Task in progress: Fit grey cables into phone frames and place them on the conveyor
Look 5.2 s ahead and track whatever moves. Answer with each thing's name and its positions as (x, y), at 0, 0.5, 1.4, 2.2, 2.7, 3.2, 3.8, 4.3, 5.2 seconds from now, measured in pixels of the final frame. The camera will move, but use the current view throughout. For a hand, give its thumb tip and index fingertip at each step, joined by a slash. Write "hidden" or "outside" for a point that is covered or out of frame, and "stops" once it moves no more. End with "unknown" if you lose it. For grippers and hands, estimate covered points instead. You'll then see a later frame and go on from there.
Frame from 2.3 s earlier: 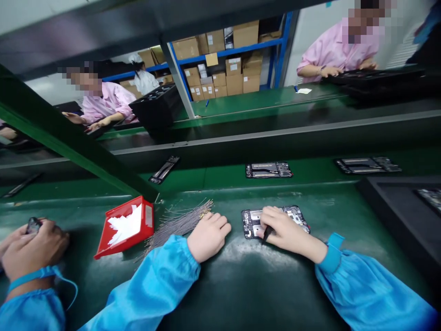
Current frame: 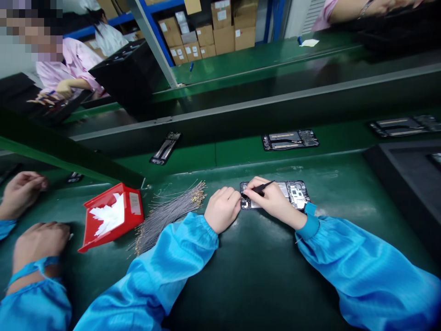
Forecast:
black tweezers: (260, 188) (259, 188) (278, 189) (258, 187) (262, 187) (261, 188) (259, 188) (254, 200) (300, 206)
black and silver phone frame: (274, 195) (274, 195) (275, 195) (276, 195) (275, 195) (275, 196) (275, 196) (276, 196) (248, 195)
left hand: (239, 199)/(238, 203) (238, 198)/(238, 202) (233, 198)/(232, 199) (239, 213)/(238, 217) (234, 201)/(235, 203) (234, 201)/(234, 205) (234, 202)/(235, 205) (235, 203)/(235, 206) (257, 218)/(252, 221)
right hand: (246, 191)/(248, 195) (245, 191)/(248, 196) (264, 188)/(267, 194) (245, 190)/(247, 195) (248, 187)/(251, 194) (247, 189)/(250, 195) (246, 190)/(249, 196) (242, 200)/(246, 205) (283, 206)/(285, 210)

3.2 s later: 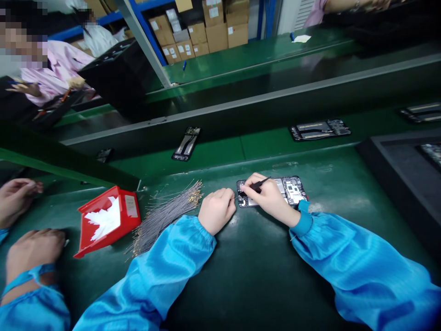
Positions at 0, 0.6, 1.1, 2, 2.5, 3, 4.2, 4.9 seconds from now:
black tweezers: (257, 185) (256, 186) (251, 197) (296, 201) (300, 203) (298, 211) (296, 194) (282, 207)
black and silver phone frame: (271, 192) (271, 192) (272, 192) (245, 192) stops
left hand: (231, 199)/(232, 203) (231, 200)/(232, 203) (232, 201)/(233, 204) (254, 215)/(250, 218) (257, 214)/(255, 213) (260, 212)/(257, 212) (264, 209)/(261, 210) (265, 210)/(269, 210)
right hand: (243, 187)/(246, 193) (243, 187)/(246, 193) (239, 197)/(243, 202) (280, 201)/(281, 206) (279, 206)/(281, 208) (277, 211)/(278, 215) (282, 196)/(278, 196) (276, 206)/(275, 203)

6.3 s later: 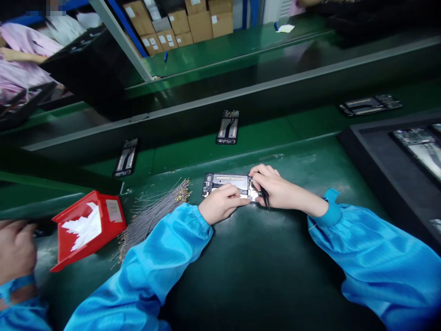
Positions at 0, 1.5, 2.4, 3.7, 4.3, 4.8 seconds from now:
black tweezers: (265, 196) (257, 195) (256, 198) (256, 135) (270, 157) (243, 215)
black and silver phone frame: (234, 188) (231, 188) (228, 188) (227, 169) (250, 131) (250, 131)
black and silver phone frame: (228, 127) (228, 127) (228, 127) (262, 119) (268, 139) (252, 179)
left hand: (242, 202)/(250, 203) (239, 198)/(243, 201) (238, 196)/(242, 200) (245, 194)/(247, 179) (195, 189)/(196, 184) (204, 201)/(203, 203)
right hand: (261, 196)/(259, 191) (249, 196)/(250, 188) (247, 188)/(244, 184) (250, 135)/(265, 124) (259, 156)/(273, 145) (234, 202)/(236, 204)

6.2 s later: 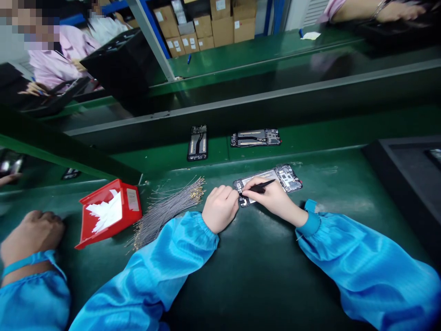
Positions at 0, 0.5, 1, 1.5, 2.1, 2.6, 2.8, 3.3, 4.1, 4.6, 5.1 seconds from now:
black tweezers: (258, 188) (257, 189) (251, 196) (314, 169) (296, 202) (294, 202) (294, 201) (295, 204) (290, 213) (275, 196) (273, 198)
black and silver phone frame: (267, 186) (267, 185) (268, 185) (267, 186) (243, 194) stops
left hand: (236, 197)/(234, 202) (236, 197)/(234, 203) (236, 199)/(235, 203) (243, 210)/(242, 212) (259, 208)/(256, 210) (261, 210)/(256, 212) (261, 210)/(256, 213) (261, 210)/(256, 212) (261, 209)/(256, 212) (260, 203)/(259, 206) (258, 211)/(265, 210)
right hand: (244, 193)/(244, 193) (243, 195)/(244, 195) (239, 198)/(241, 201) (299, 168)/(301, 172) (279, 204)/(278, 204) (279, 205)/(278, 206) (279, 205)/(278, 206) (278, 207)/(278, 209) (276, 212)/(274, 215) (267, 203)/(261, 192) (272, 204)/(261, 197)

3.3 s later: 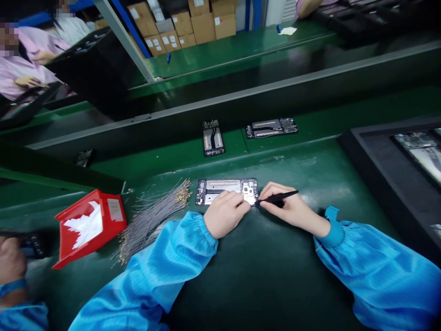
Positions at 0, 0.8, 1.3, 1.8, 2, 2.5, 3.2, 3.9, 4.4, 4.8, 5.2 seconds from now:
black tweezers: (278, 198) (273, 207) (260, 191) (258, 194) (258, 192) (254, 190) (254, 188) (252, 188) (249, 186) stops
left hand: (247, 207)/(244, 209) (247, 206)/(243, 208) (246, 200)/(246, 203) (244, 208)/(252, 206) (245, 210)/(253, 208) (245, 210)/(252, 208) (237, 206)/(245, 206) (236, 206)/(244, 207) (236, 205)/(240, 208) (237, 206)/(240, 210) (235, 202)/(238, 205)
right hand: (262, 202)/(263, 204) (261, 207)/(258, 210) (253, 199)/(247, 189) (257, 200)/(247, 193) (258, 200)/(248, 192) (255, 200)/(245, 191) (252, 200)/(246, 189) (253, 199)/(245, 189) (242, 201)/(242, 186) stops

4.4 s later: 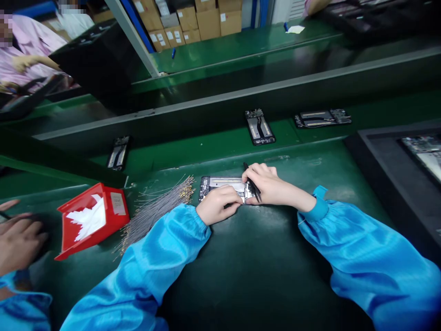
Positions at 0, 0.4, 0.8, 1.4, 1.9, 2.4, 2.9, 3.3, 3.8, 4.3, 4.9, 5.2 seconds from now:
black tweezers: (252, 185) (249, 185) (250, 186) (246, 190) (247, 196) (248, 195) (245, 196) (250, 187) (264, 143) (302, 132) (247, 216) (241, 193)
black and silver phone frame: (230, 190) (228, 190) (226, 191) (224, 192) (225, 191) (225, 192) (225, 192) (226, 193) (235, 137) (243, 127) stops
black and silver phone frame: (260, 127) (260, 127) (260, 127) (260, 127) (260, 127) (260, 127) (260, 127) (260, 127) (260, 127) (297, 121) (255, 183) (254, 187)
left hand: (239, 203)/(243, 206) (240, 204)/(243, 208) (238, 200)/(241, 204) (237, 199)/(241, 203) (237, 199)/(240, 203) (237, 199)/(240, 203) (237, 202)/(240, 208) (238, 204)/(240, 208) (233, 197)/(236, 198) (197, 219)/(196, 222) (219, 191)/(221, 194) (219, 195)/(220, 197)
right hand: (245, 200)/(245, 184) (246, 199)/(244, 185) (244, 199)/(243, 187) (244, 193)/(239, 186) (244, 192)/(237, 185) (243, 195)/(239, 185) (245, 197)/(235, 185) (241, 196)/(243, 186) (261, 144)/(263, 135) (292, 134)/(302, 127) (238, 203)/(237, 203) (231, 194)/(228, 196)

